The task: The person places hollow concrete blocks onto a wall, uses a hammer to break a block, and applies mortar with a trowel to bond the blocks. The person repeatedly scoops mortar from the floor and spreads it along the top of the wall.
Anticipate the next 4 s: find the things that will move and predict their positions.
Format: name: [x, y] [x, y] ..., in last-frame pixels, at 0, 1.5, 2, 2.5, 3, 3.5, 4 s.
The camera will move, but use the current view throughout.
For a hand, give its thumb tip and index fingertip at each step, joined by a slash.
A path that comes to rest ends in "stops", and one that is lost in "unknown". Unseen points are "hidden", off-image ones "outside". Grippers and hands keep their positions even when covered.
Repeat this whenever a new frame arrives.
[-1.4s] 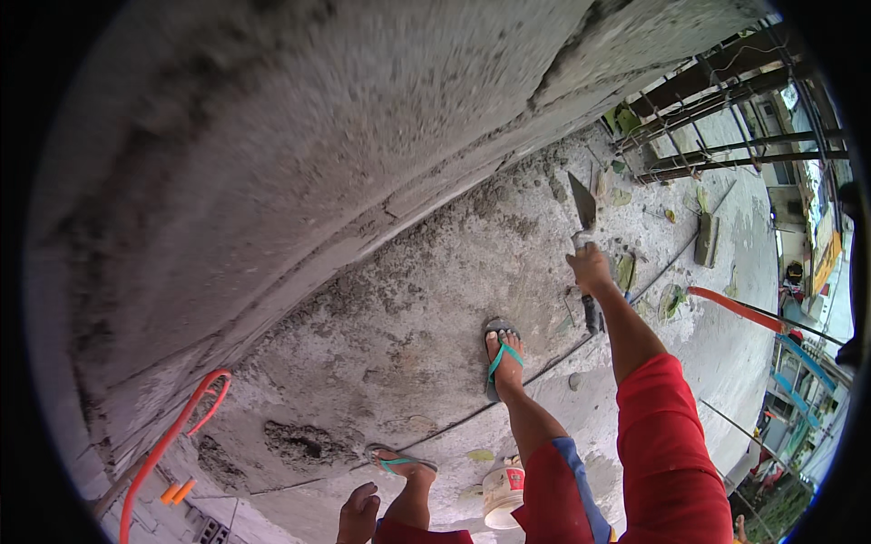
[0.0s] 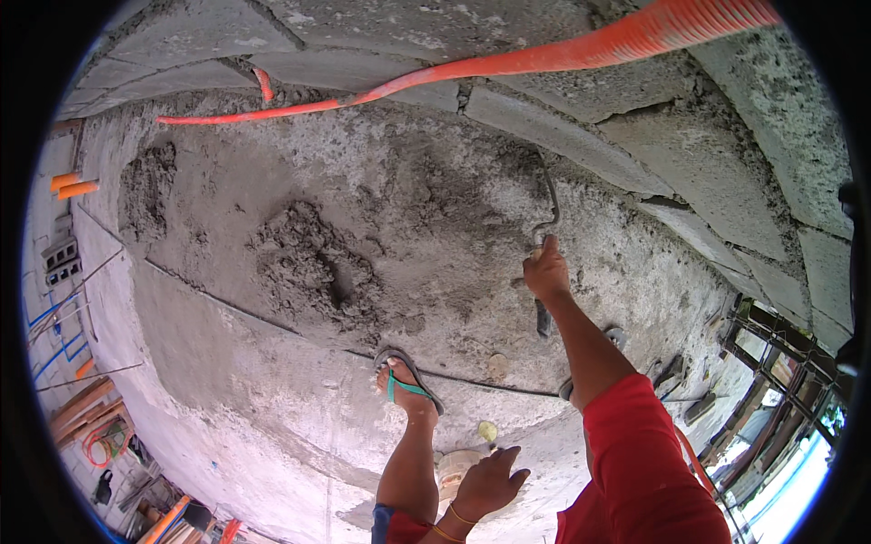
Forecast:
pointed steel masonry trowel: [550, 224] [406, 294] [356, 355] [371, 359] [409, 337] [505, 316] [403, 272]
left hand: [528, 473]/[516, 449] [525, 467]/[513, 448] [527, 466]/[516, 444] [516, 459]/[502, 435] [533, 420]/[518, 419] [517, 461]/[503, 435] [506, 462]/[492, 441]
right hand: [520, 263]/[538, 239] [418, 343]/[422, 315] [372, 366]/[384, 342] [394, 369]/[403, 342] [436, 331]/[435, 327] [507, 358]/[512, 335] [414, 304]/[416, 282]

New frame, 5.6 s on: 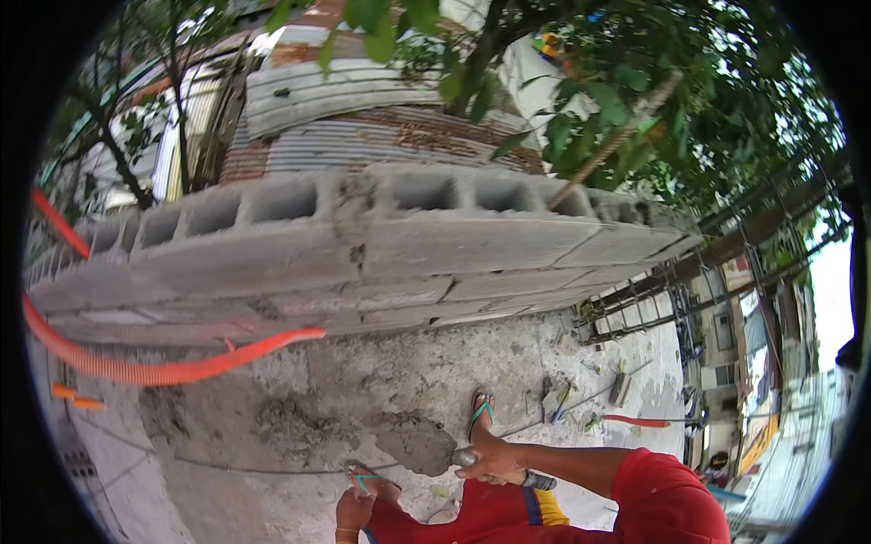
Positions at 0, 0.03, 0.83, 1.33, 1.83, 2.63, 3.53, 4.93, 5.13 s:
pointed steel masonry trowel: [444, 454] [459, 450] [691, 365] [691, 309] [655, 209] [688, 236] [669, 211] [655, 201] [627, 199]
left hand: [376, 497]/[368, 493] [370, 496]/[362, 493] [620, 323]/[611, 307] [601, 270]/[595, 274] [620, 240]/[614, 242] [621, 262]/[607, 258] [631, 238]/[620, 243] [590, 227]/[568, 219] [588, 239]/[584, 232]
right hand: [451, 473]/[464, 473] [473, 472]/[483, 472] [691, 389]/[689, 399] [708, 331]/[704, 341] [675, 227]/[673, 212] [708, 248]/[695, 249] [686, 249]/[686, 234] [668, 244]/[668, 220] [655, 253]/[649, 228]

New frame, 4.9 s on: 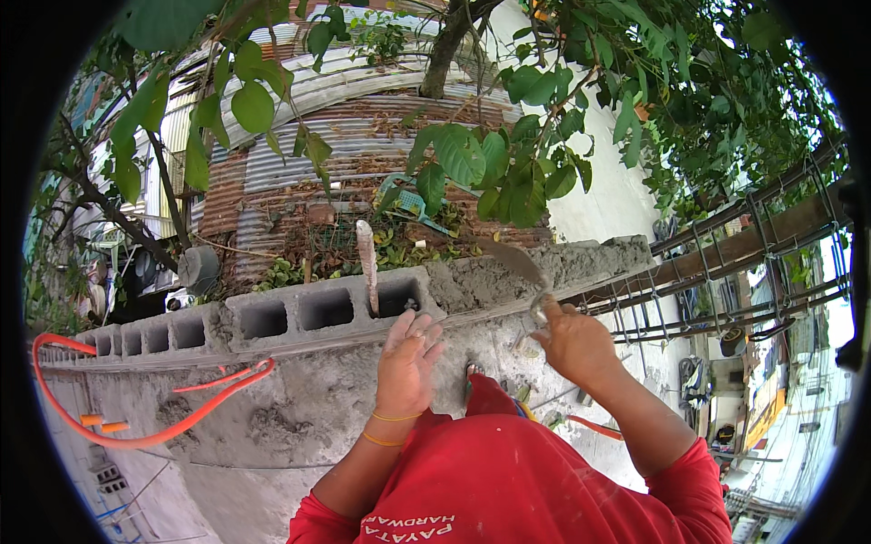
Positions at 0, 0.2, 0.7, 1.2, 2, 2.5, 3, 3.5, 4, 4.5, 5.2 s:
pointed steel masonry trowel: [531, 279] [464, 300] [611, 307] [574, 293] [644, 287] [658, 311] [384, 449] [280, 425] [289, 412] [311, 410] [335, 405]
left hand: [416, 335]/[412, 312] [419, 343]/[425, 328] [370, 383]/[374, 378] [358, 435]/[361, 433] [343, 471]/[348, 471] [365, 508]/[367, 506] [338, 516]/[337, 524] [329, 474]/[333, 473] [338, 451]/[341, 450] [334, 453]/[337, 452] [334, 456]/[336, 454]
right hand: [534, 337]/[549, 299] [483, 370]/[496, 328] [610, 339]/[613, 340] [588, 330]/[580, 319] [652, 303]/[652, 311] [672, 317]/[663, 325] [424, 482]/[420, 460] [299, 435]/[292, 417] [302, 413]/[296, 407] [325, 415]/[325, 410] [353, 419]/[349, 412]

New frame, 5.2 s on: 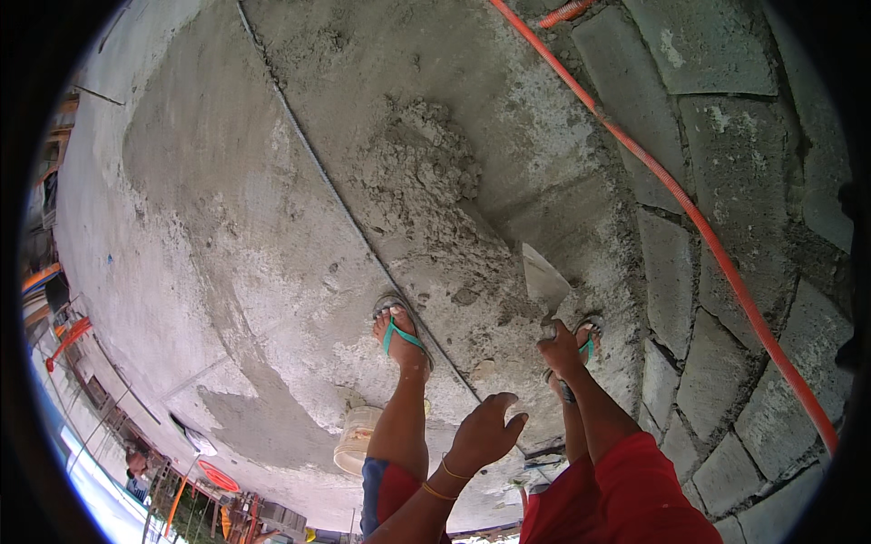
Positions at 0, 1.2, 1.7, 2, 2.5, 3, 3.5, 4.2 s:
pointed steel masonry trowel: [547, 292] [544, 298] [466, 261] [502, 357] hidden hidden hidden [433, 342]
left hand: [523, 416]/[511, 399] [522, 418]/[511, 400] [504, 415]/[493, 395] [477, 453]/[467, 434] [304, 465]/[307, 460] [461, 539]/[457, 518] outside/[393, 531] [505, 469]/[495, 449]
right hand: [540, 342]/[546, 324] [534, 331]/[547, 325] [458, 292]/[480, 265] [502, 411]/[521, 368] unknown

